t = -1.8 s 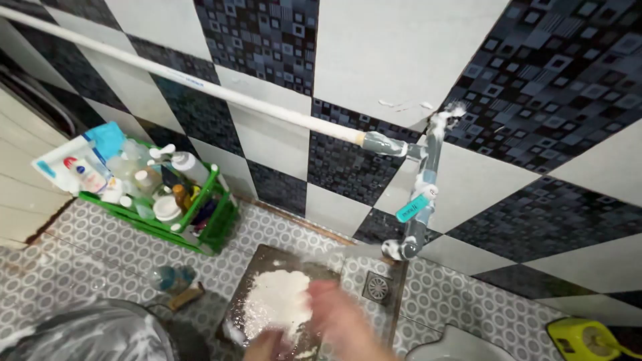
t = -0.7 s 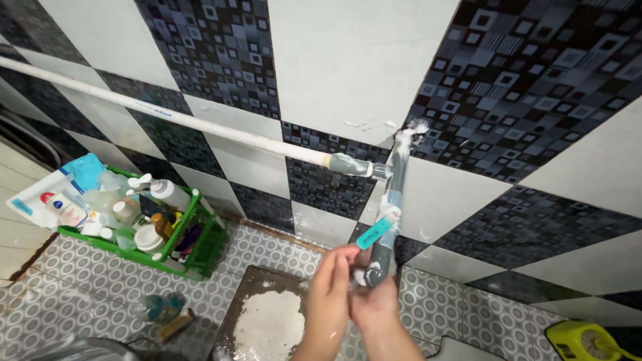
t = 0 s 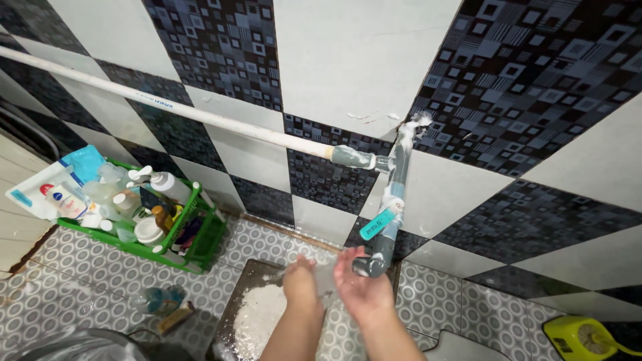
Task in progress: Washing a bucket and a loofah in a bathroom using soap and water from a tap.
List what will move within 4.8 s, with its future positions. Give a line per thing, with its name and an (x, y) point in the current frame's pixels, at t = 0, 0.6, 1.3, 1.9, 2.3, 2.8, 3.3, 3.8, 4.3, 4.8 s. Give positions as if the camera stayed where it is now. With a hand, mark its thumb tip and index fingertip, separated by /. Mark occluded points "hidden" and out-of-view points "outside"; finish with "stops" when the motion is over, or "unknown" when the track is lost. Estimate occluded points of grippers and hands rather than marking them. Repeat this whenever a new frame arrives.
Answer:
teal tap handle: (377, 225) (377, 225) (371, 225) (373, 197) stops
left hand: (301, 256)/(313, 261) (371, 237)/(365, 247) (380, 199)/(390, 196) (396, 211)/(373, 220) (391, 239)/(384, 245) (413, 291)/(414, 292) (426, 268)/(427, 270) (276, 271)/(279, 266) (388, 189)/(374, 204) (394, 203)/(381, 222)
right hand: (367, 255)/(361, 252) (375, 248)/(360, 245) (369, 244)/(350, 244) (399, 254)/(392, 255) (431, 197)/(403, 192) (426, 220)/(418, 233) (378, 173)/(374, 179) (287, 342)/(292, 344) (343, 235)/(327, 236) (351, 224)/(333, 224)

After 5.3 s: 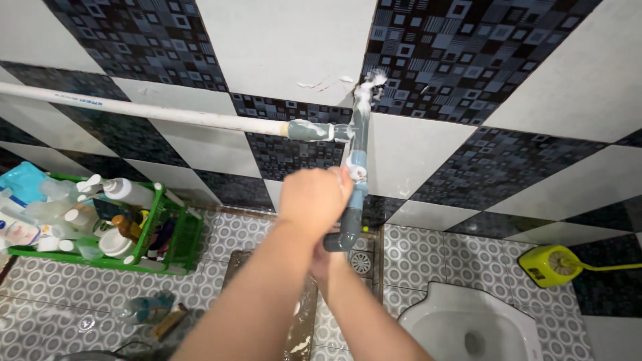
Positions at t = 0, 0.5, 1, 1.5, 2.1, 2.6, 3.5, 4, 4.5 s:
teal tap handle: (313, 171) (313, 171) (313, 171) (331, 190) (323, 205) stops
left hand: (345, 169)/(332, 189) (329, 168)/(314, 185) (287, 171)/(305, 182) (309, 179)/(333, 191) (308, 227)/(330, 229) (372, 256)/(385, 260) (299, 194)/(308, 186) (315, 231)/(331, 230) (292, 236)/(310, 231)
right hand: (325, 203)/(306, 205) (389, 173)/(375, 184) (383, 194)/(362, 197) (338, 224)/(325, 220) (341, 237)/(327, 232) (396, 265)/(384, 257) (344, 216)/(330, 220) (351, 239)/(336, 237) (327, 245)/(311, 240)

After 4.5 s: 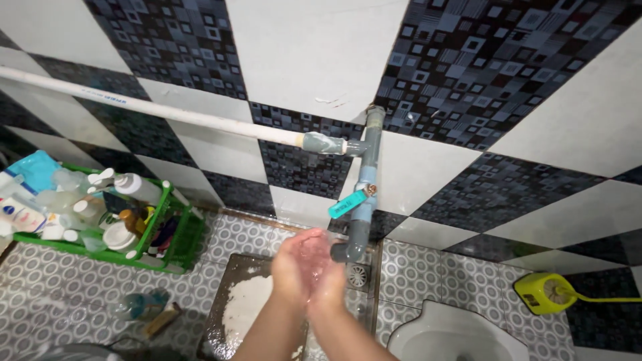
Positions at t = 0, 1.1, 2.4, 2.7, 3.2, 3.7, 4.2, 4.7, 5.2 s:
left hand: (302, 237)/(319, 233) (300, 144)/(292, 134) (306, 242)/(323, 240) (259, 223)/(273, 221) (303, 112)/(303, 111) (317, 230)/(333, 229) (318, 235)/(336, 232) (295, 186)/(316, 184) (338, 200)/(361, 210)
right hand: (334, 248)/(319, 243) (416, 144)/(401, 144) (346, 253)/(330, 246) (290, 233)/(277, 224) (364, 88)/(349, 95) (343, 236)/(328, 232) (351, 240)/(339, 238) (331, 197)/(310, 196) (371, 180)/(354, 179)

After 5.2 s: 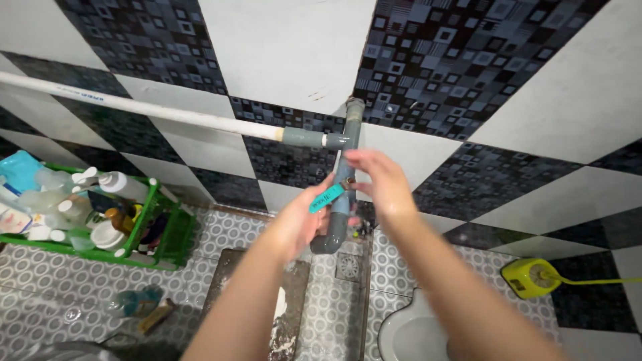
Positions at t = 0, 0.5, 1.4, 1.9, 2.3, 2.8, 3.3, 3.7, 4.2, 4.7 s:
teal tap handle: (326, 198) (326, 198) (326, 198) (334, 190) (334, 186) (342, 189) (364, 209) (386, 229) stops
large grey bucket: (65, 353) (65, 353) (65, 353) (65, 353) (65, 353) (65, 353) (65, 353) (65, 353) (65, 353) outside
left hand: (328, 184)/(350, 194) (304, 221)/(318, 215) (259, 202)/(283, 197) (348, 191)/(340, 182) (322, 185)/(325, 180) (321, 166)/(327, 176) (356, 192)/(340, 181) (277, 218)/(289, 214) outside outside
right hand: (360, 165)/(344, 164) (334, 228)/(321, 227) (298, 210)/(278, 209) (373, 155)/(356, 157) (350, 220)/(337, 217) (326, 219)/(308, 220) (327, 229)/(316, 227) (320, 234)/(314, 236) (303, 236)/(296, 238) (246, 310)/(234, 299)

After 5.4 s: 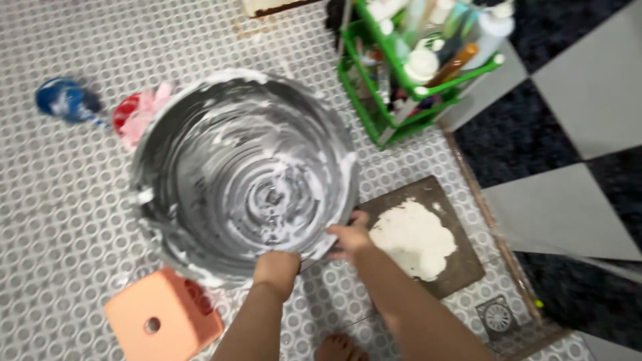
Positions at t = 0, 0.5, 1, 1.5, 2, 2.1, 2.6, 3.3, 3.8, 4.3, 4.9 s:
large grey bucket: (244, 178) (283, 228) (538, 238) outside outside stops
left hand: (289, 268)/(292, 269) (312, 320)/(311, 315) outside/(457, 358) (468, 306)/(481, 302) (605, 283)/(591, 293) outside outside outside outside outside outside
right hand: (325, 227)/(342, 214) (377, 263)/(370, 255) (546, 348)/(535, 338) (561, 333)/(558, 325) outside outside outside outside outside outside outside

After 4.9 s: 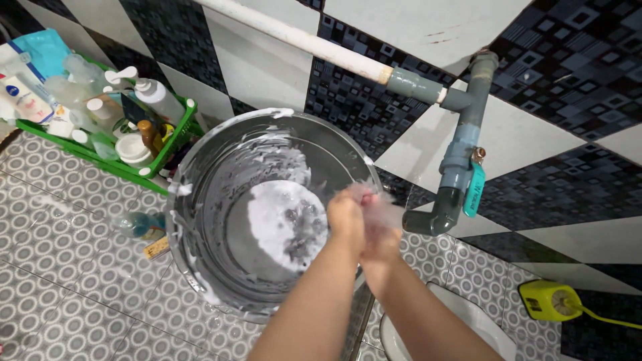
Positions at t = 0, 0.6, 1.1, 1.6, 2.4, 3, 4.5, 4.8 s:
left hand: (353, 195)/(363, 191) (318, 169)/(324, 161) (358, 184)/(367, 182) (351, 196)/(362, 192) (241, 162)/(243, 158) (203, 237)/(187, 243) (362, 202)/(355, 198) (366, 204)/(358, 195)
right hand: (384, 209)/(372, 197) (361, 185)/(348, 170) (379, 203)/(365, 188) (376, 202)/(365, 197) (321, 151)/(309, 145) (385, 229)/(389, 228) (375, 198)/(365, 193) (377, 211)/(363, 206)

